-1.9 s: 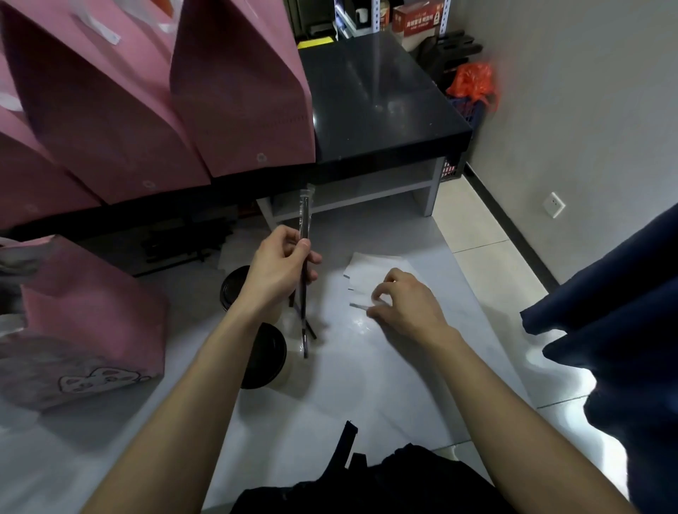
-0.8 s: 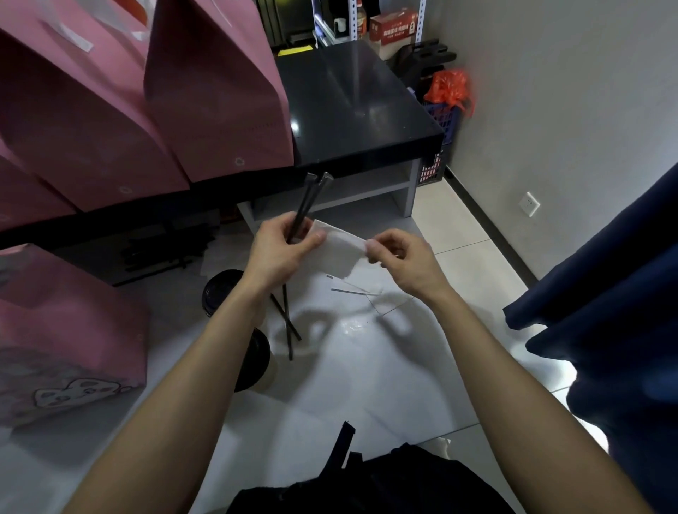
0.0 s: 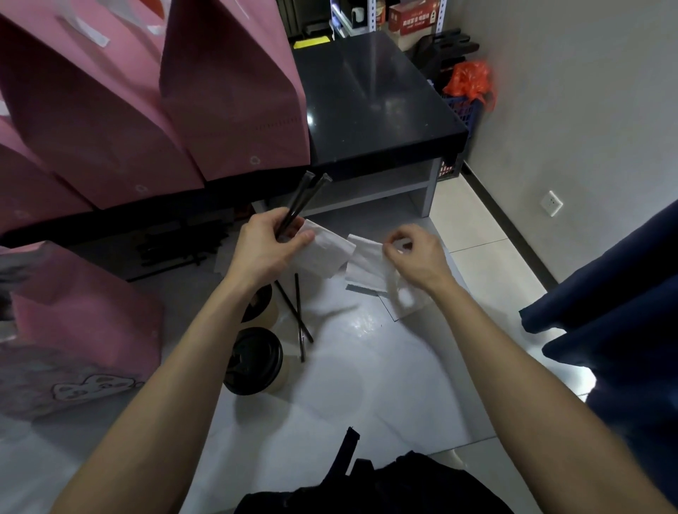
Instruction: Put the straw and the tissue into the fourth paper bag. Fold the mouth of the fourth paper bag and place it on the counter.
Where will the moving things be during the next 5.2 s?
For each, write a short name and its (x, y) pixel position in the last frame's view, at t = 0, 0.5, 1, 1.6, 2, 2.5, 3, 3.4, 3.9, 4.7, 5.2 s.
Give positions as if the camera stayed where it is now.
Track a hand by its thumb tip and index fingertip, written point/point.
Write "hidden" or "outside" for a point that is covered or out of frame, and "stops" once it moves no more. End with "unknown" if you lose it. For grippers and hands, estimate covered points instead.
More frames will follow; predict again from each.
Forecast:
pair of wrapped black straws: (284, 227) (282, 235) (281, 235) (265, 233) (261, 224) (238, 215) (168, 219) outside outside hidden hidden
white folded tissues: (326, 251) (357, 234) (348, 246) (342, 238) (319, 228) (287, 219) (209, 246) (35, 245) outside outside outside
pink cat-print bag with white handles: (72, 329) (72, 329) (72, 329) (72, 329) (72, 329) (72, 329) (72, 329) (72, 329) (43, 354) (21, 346) (55, 337)
left hand: (312, 230)/(304, 230) (313, 243)/(313, 227) (321, 246)/(317, 240) (307, 243)/(303, 238) (302, 224)/(299, 222) (230, 201)/(260, 212) (174, 212)/(188, 224) outside outside outside outside
right hand: (389, 245)/(388, 246) (394, 207)/(385, 200) (371, 226)/(366, 209) (363, 216)/(366, 201) (330, 221)/(332, 211) (295, 208)/(297, 212) (199, 238)/(198, 239) (44, 232)/(37, 233) outside outside (25, 352)/(57, 306)

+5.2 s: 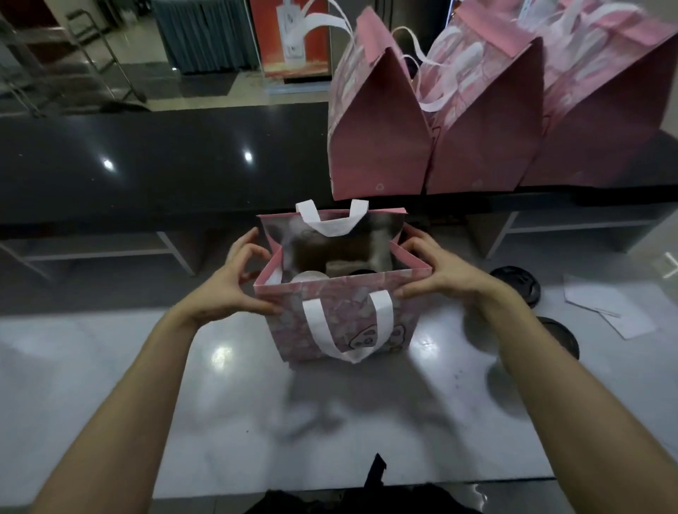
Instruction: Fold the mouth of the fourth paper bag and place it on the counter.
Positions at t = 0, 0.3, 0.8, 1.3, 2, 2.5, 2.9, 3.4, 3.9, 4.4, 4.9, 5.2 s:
pink cat-print bag with white handles: (339, 295) (340, 286) (342, 293) (342, 292) (341, 296) (344, 302) (343, 304) (342, 310) stops
left hand: (282, 311)/(279, 262) (279, 284)/(273, 248) (281, 274)/(270, 246) (281, 251)/(265, 237) (293, 258)/(276, 242) (287, 268)/(285, 259) (284, 253)/(288, 251) (328, 279)/(333, 261) (334, 268)/(333, 263) (280, 281)/(280, 267) (258, 247)/(283, 239) (339, 280)/(331, 266)
right hand: (397, 297)/(394, 266) (390, 273)/(401, 246) (384, 263)/(397, 229) (396, 249)/(390, 235) (385, 250)/(394, 234) (393, 258)/(393, 254) (391, 229)/(389, 241) (346, 276)/(344, 266) (347, 266)/(346, 267) (392, 277)/(395, 269) (396, 248)/(392, 247) (348, 281)/(352, 270)

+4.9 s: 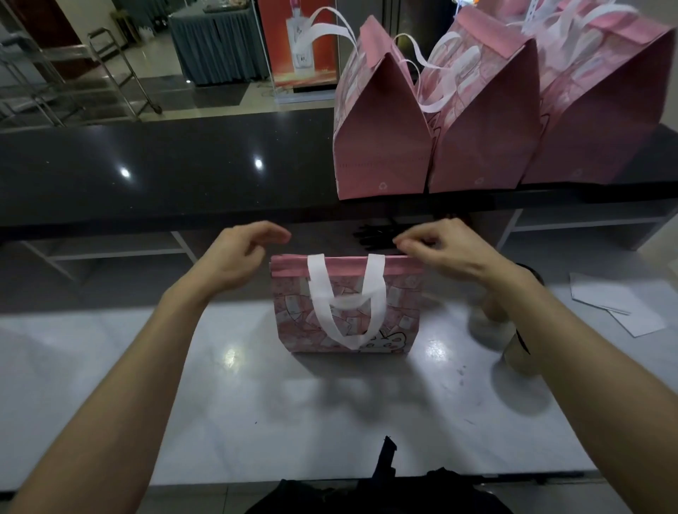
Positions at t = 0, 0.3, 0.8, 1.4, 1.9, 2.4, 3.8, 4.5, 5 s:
pink cat-print bag with white handles: (346, 303) (348, 305) (348, 304) (346, 331) (338, 343) (288, 336) (268, 137) (283, 129) (281, 124)
left hand: (267, 244)/(290, 237) (344, 276)/(336, 263) (304, 275)/(306, 257) (259, 277)/(250, 265) (334, 432)/(284, 337) (282, 437)/(247, 329) (268, 182)/(227, 121) (285, 178)/(244, 114) (281, 176)/(254, 114)
right hand: (398, 243)/(395, 244) (352, 277)/(356, 266) (376, 284)/(385, 252) (409, 291)/(387, 294) (357, 441)/(382, 325) (309, 422)/(345, 319) (320, 287)/(341, 253) (319, 261)/(334, 239) (315, 273)/(326, 247)

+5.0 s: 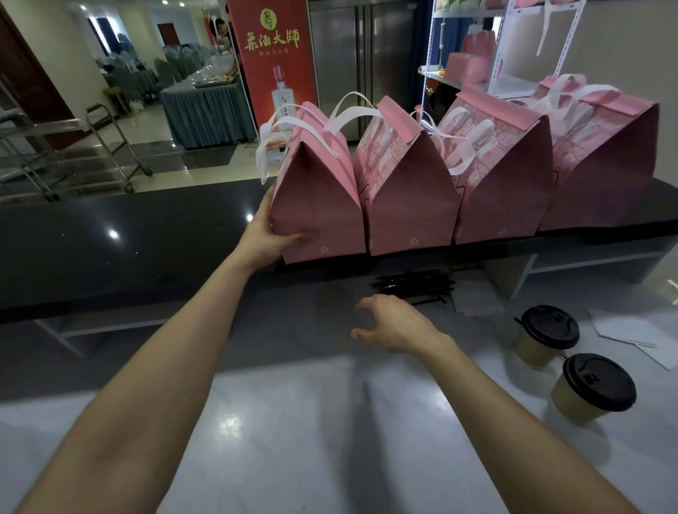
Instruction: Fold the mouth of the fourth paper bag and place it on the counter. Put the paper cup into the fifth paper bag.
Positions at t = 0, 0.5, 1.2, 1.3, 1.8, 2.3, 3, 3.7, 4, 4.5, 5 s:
pink cat-print bag with white handles: outside outside outside outside outside outside (153, 443) (231, 431) (285, 396) (406, 374) (424, 345)
left hand: (318, 238)/(285, 182) (308, 242)/(285, 189) (129, 423)/(122, 380) (72, 452)/(70, 408) outside outside (37, 494)/(9, 413) (217, 404)/(221, 333) (237, 363)/(250, 314) (380, 320)/(387, 285) (389, 279)/(411, 265)
right hand: (353, 330)/(358, 303) (350, 336)/(355, 309) (211, 385)/(217, 344) (160, 401)/(168, 361) outside outside (212, 423)/(208, 429) (269, 440)/(263, 442) (372, 404)/(374, 400) (568, 364)/(551, 375) (531, 341)/(529, 301)

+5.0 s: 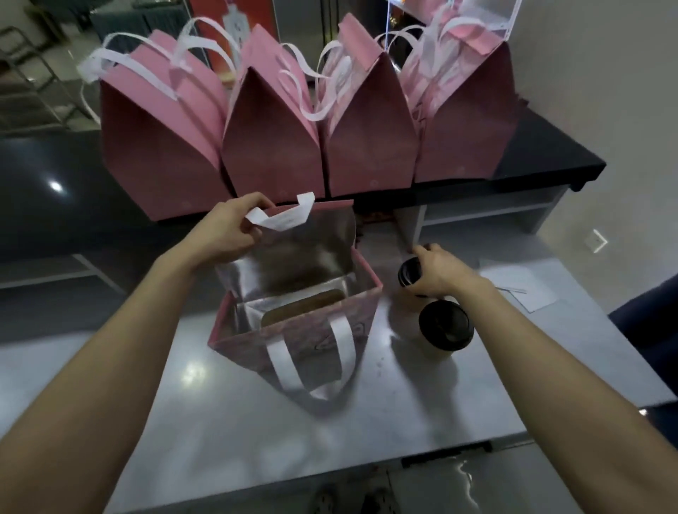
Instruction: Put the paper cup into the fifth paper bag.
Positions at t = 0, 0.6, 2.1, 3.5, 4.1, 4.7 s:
paper cup with black lid: (416, 280) (380, 185) (263, 309) hidden (268, 297) (268, 297)
paper cup with black lid: (444, 327) (444, 327) (444, 327) (420, 243) (310, 263) (316, 291)
left hand: (253, 233)/(273, 219) (249, 252)/(230, 232) (258, 326)/(236, 235) (308, 270)/(314, 239) (275, 311)/(261, 227) (274, 314)/(261, 228)
right hand: (404, 290)/(414, 253) (370, 172)/(382, 137) (275, 327)/(242, 287) (400, 243)/(426, 212) (309, 283)/(290, 236) (322, 303)/(292, 260)

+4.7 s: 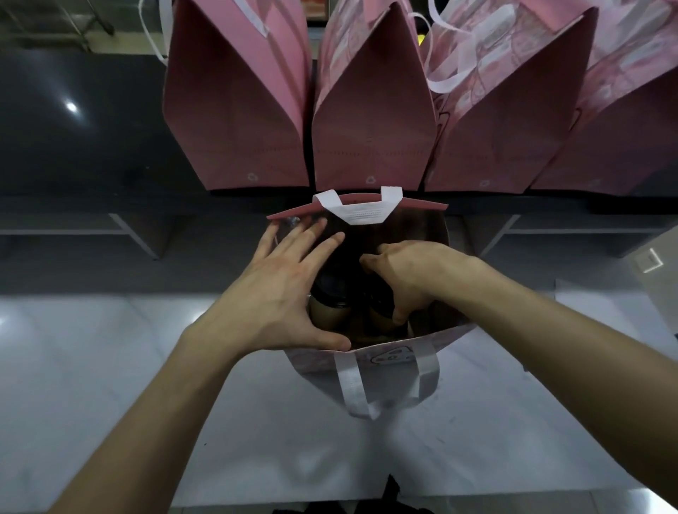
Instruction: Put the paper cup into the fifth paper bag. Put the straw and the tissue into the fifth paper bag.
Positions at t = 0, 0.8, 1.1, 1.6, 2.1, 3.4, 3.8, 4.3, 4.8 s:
pink cat-print bag with white handles: (371, 302) (369, 306) (367, 302) (358, 294) stops
paper cup with black lid: (383, 300) (380, 301) (378, 302) (348, 293) (318, 285) stops
pair of wrapped black straws: (514, 330) (514, 330) (514, 330) (514, 330) (511, 321) (511, 314) (516, 304) (548, 293) (538, 293)
white folded tissues: (599, 307) (599, 307) (599, 307) (599, 307) (599, 307) (577, 304) (579, 305) (596, 303) (575, 303)
left hand: (358, 340)/(343, 224) (355, 345)/(342, 228) (352, 323)/(339, 228) (393, 298)/(396, 251) (541, 278)/(529, 242) (509, 301)/(517, 303) (530, 298)/(527, 300) (572, 292)/(560, 293) (560, 294)/(553, 291)
right hand: (393, 317)/(359, 257) (390, 318)/(361, 264) (386, 321)/(364, 267) (446, 253)/(429, 234) (504, 317)/(522, 323) (575, 315)/(572, 306) (568, 307)/(559, 307) (619, 291)/(614, 293) (610, 320)/(608, 321)

